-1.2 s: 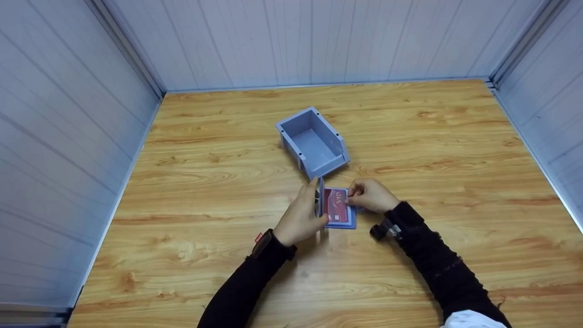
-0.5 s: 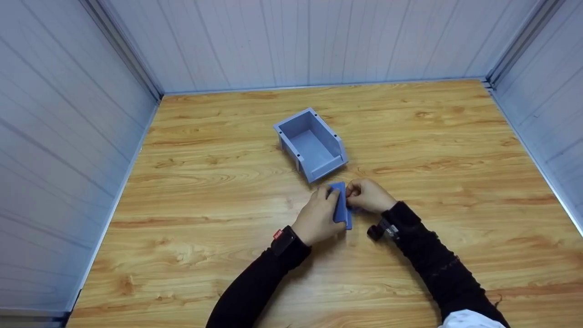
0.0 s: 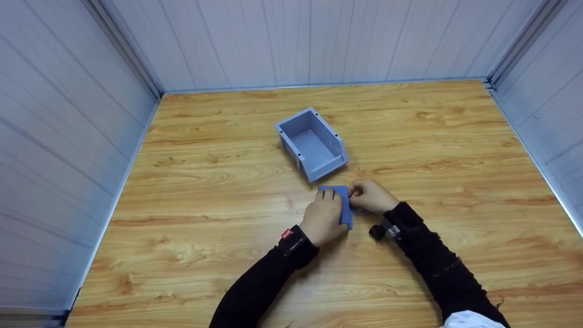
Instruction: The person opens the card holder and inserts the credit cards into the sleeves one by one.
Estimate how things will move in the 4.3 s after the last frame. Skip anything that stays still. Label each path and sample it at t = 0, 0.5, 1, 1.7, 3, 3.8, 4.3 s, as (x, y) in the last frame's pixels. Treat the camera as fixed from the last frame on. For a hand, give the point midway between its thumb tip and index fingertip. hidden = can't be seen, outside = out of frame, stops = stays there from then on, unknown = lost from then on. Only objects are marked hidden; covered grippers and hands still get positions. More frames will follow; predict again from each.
right hand: (346, 198) (354, 197) (358, 207) (363, 208) (337, 204) (338, 200) (338, 199)

